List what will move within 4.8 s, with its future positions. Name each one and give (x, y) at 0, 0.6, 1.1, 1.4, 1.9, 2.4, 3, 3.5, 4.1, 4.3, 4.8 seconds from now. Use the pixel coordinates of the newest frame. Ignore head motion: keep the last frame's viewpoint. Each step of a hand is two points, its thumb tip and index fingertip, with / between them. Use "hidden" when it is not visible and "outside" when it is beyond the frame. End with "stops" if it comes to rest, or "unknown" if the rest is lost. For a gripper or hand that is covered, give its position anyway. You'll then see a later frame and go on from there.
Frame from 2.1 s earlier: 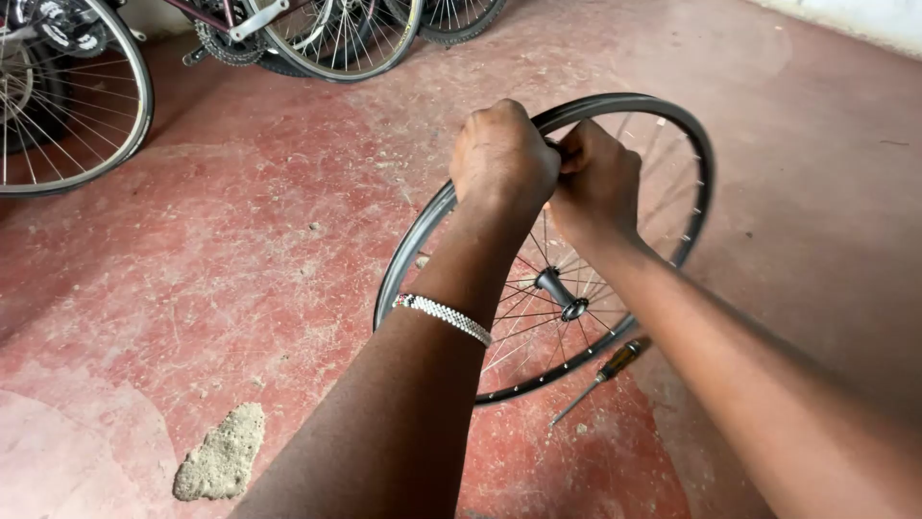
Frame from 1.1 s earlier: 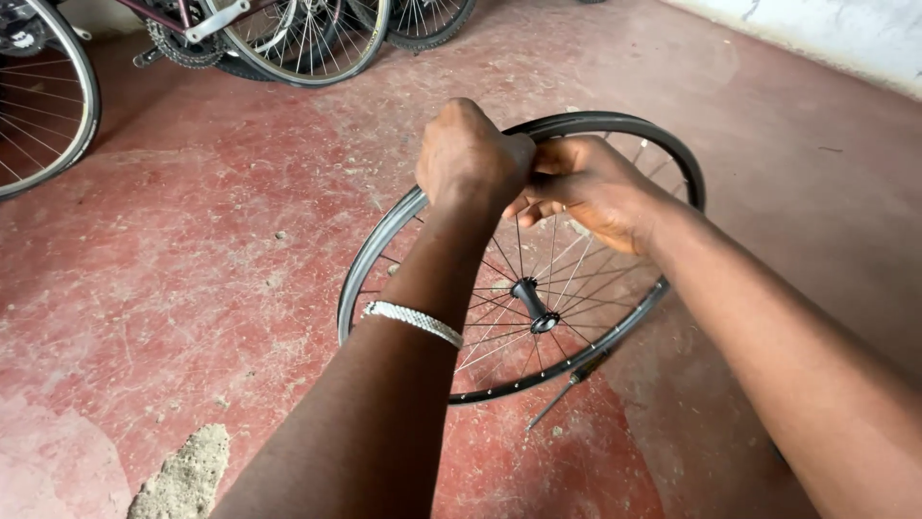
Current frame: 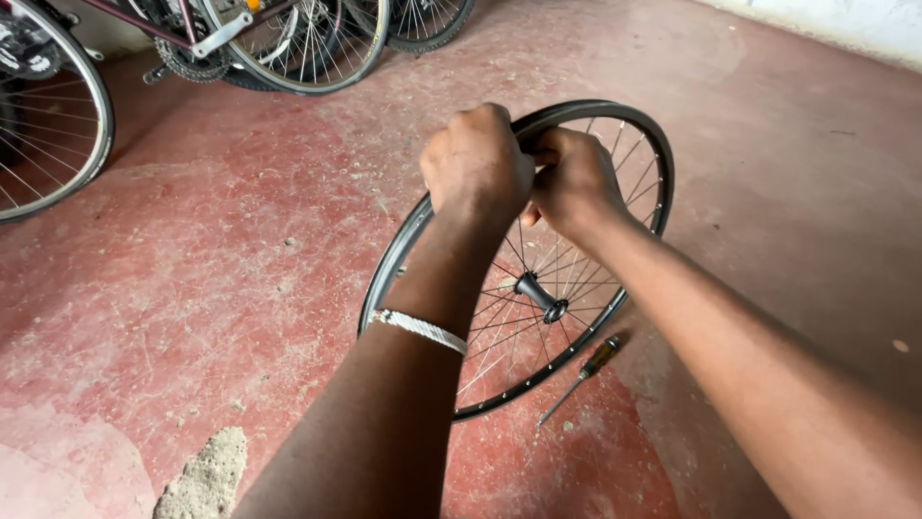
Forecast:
small round spoke wrench: (540, 164) (539, 173) (519, 168) (509, 171) (513, 183) (536, 157) (525, 162) (532, 172) (530, 153) (520, 159) (515, 164)
left hand: (497, 153)/(505, 147) (501, 157)/(491, 140) (512, 147)/(516, 138) (514, 139)/(508, 149) (504, 135)/(491, 147) (513, 139)/(495, 148) (512, 135)/(499, 137) (520, 137)/(505, 143) (505, 140)/(500, 138) (497, 142)/(493, 140) (541, 144)/(505, 145)
right hand: (525, 183)/(509, 161) (525, 167)/(515, 163) (517, 180)/(521, 164) (517, 176)/(511, 163) (508, 182)/(509, 190) (543, 147)/(544, 138) (518, 149)/(517, 145) (510, 160)/(513, 156) (504, 155)/(521, 141) (490, 167)/(501, 147) (550, 142)/(553, 160)

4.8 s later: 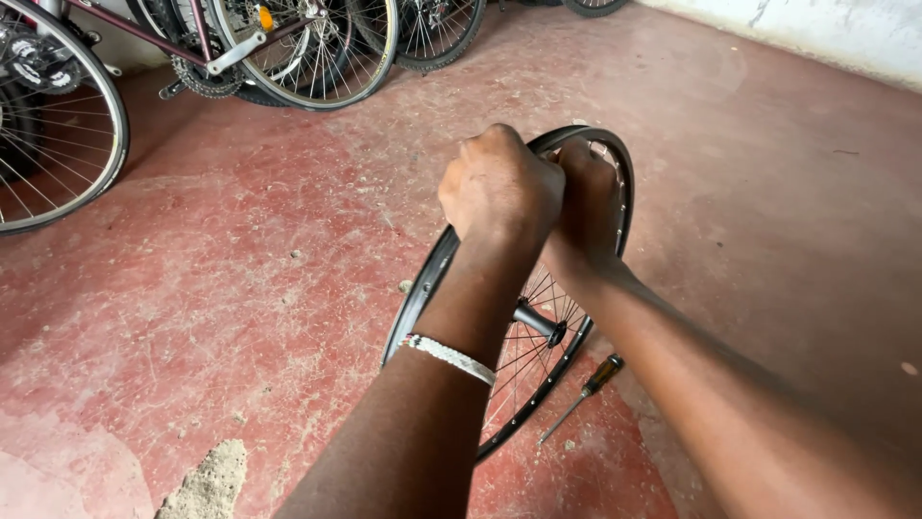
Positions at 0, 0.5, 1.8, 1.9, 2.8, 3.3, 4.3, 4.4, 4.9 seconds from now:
black bicycle wheel without tire: (529, 313) (509, 313) (517, 317) (518, 317) (519, 318) (517, 317) (528, 316) (528, 317) (514, 320)
left hand: (545, 165)/(509, 165) (508, 167)/(470, 163) (502, 171)/(484, 167) (506, 166)/(495, 165) (519, 178)/(490, 175) (504, 169)/(481, 165) (501, 182)/(496, 173) (512, 179)/(496, 175) (492, 179)/(468, 178)
right hand: (554, 163)/(557, 180) (504, 192)/(498, 176) (487, 209)/(486, 202) (488, 209)/(483, 199) (524, 200)/(532, 205) (494, 202)/(495, 189) (513, 200)/(522, 213) (524, 211)/(521, 211) (495, 235)/(502, 235)

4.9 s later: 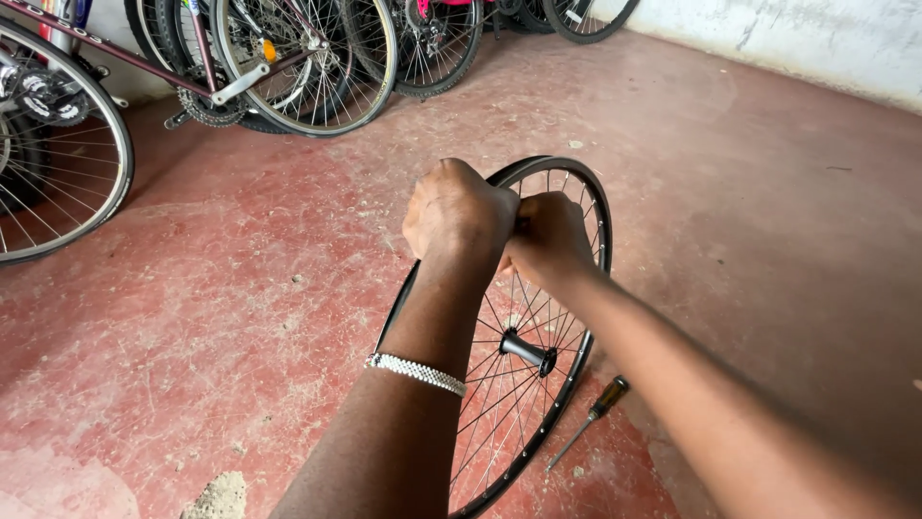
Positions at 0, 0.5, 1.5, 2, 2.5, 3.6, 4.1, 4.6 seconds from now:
left hand: (495, 206)/(471, 205) (519, 208)/(492, 202) (517, 212)/(508, 197) (510, 207)/(489, 199) (505, 205)/(498, 207) (503, 203)/(503, 196) (489, 204)/(493, 204) (484, 214)/(478, 229)
right hand: (499, 260)/(506, 260) (522, 231)/(518, 229) (542, 206)/(551, 217) (529, 216)/(533, 214) (521, 225)/(503, 215) (497, 232)/(502, 224) (498, 232)/(507, 223) (503, 241)/(513, 221)

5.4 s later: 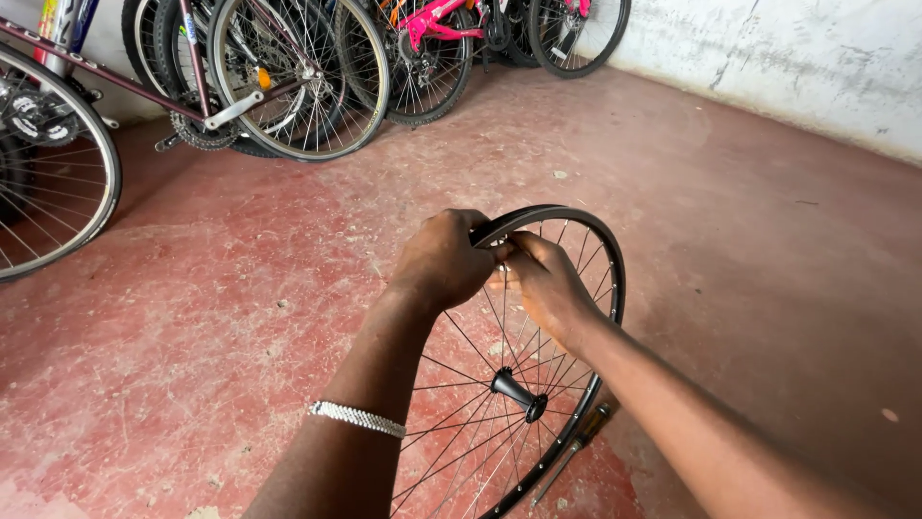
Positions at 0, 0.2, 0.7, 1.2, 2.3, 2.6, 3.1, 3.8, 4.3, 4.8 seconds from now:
black bicycle wheel without tire: (511, 388) (511, 385) (510, 387) (509, 388) (507, 388) (503, 374) (492, 367) (487, 367) (494, 366) (520, 368)
small round spoke wrench: (501, 257) (509, 252) (505, 252) (505, 250) (510, 248) (525, 237) (511, 240) (492, 245) stops
left hand: (507, 254)/(498, 236) (507, 249)/(500, 232) (499, 240)/(494, 225) (498, 244)/(495, 223) (499, 244)/(499, 224) (502, 237)/(501, 221) (492, 242)/(472, 234) (473, 239)/(453, 230) (472, 234)/(465, 230) (522, 228)/(517, 227)
right hand: (499, 250)/(479, 245) (503, 250)/(486, 244) (491, 237)/(490, 236) (503, 231)/(499, 227) (494, 247)/(489, 231) (523, 228)/(508, 243) (513, 232)/(518, 254) (467, 258)/(472, 220) (467, 257)/(483, 241) (517, 229)/(528, 237)

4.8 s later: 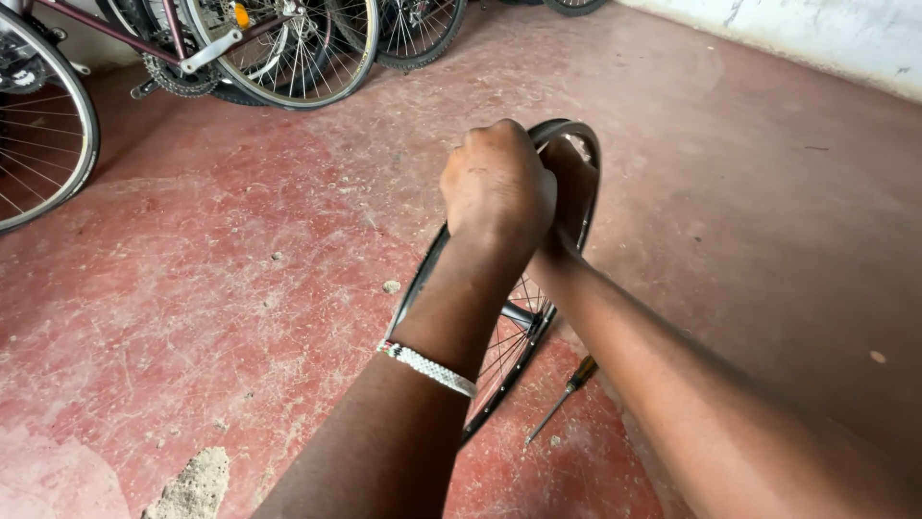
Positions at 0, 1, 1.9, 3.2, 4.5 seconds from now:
black bicycle wheel without tire: (516, 310) (501, 310) (491, 300) (481, 299) (496, 310)
small round spoke wrench: (489, 187) (494, 183) (511, 175) (531, 170) (560, 162)
left hand: (518, 165)/(513, 165) (470, 166)/(491, 155) (482, 162)/(499, 127) (483, 154)/(487, 140) (526, 175)/(521, 163)
right hand: (514, 171)/(526, 180) (473, 184)/(488, 173) (506, 180)/(490, 170) (540, 156)/(531, 156) (536, 175)/(530, 176)

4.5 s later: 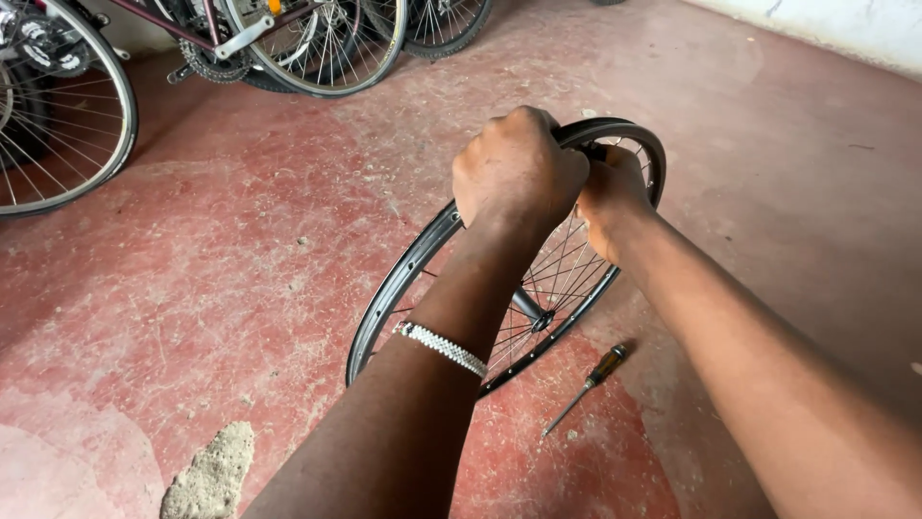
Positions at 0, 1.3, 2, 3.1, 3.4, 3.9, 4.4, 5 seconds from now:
black bicycle wheel without tire: (524, 300) (528, 301) (515, 295) (494, 299) (494, 303) (489, 306) (505, 312) (504, 306)
small round spoke wrench: (594, 153) (592, 154) (561, 152) (527, 164) (531, 171) hidden hidden hidden
left hand: (562, 164)/(557, 152) (565, 167)/(567, 153) (526, 155)/(528, 139) (516, 146)/(505, 140) (511, 150)/(499, 140) (492, 163)/(504, 158) (524, 153)/(519, 148) (529, 163)/(499, 142)
right hand: (567, 165)/(562, 167) (562, 163)/(575, 166) (539, 166)/(562, 151) (517, 168)/(518, 161) (508, 178)/(506, 162) (481, 190)/(485, 158) (564, 162)/(551, 171) (535, 172)/(530, 170)

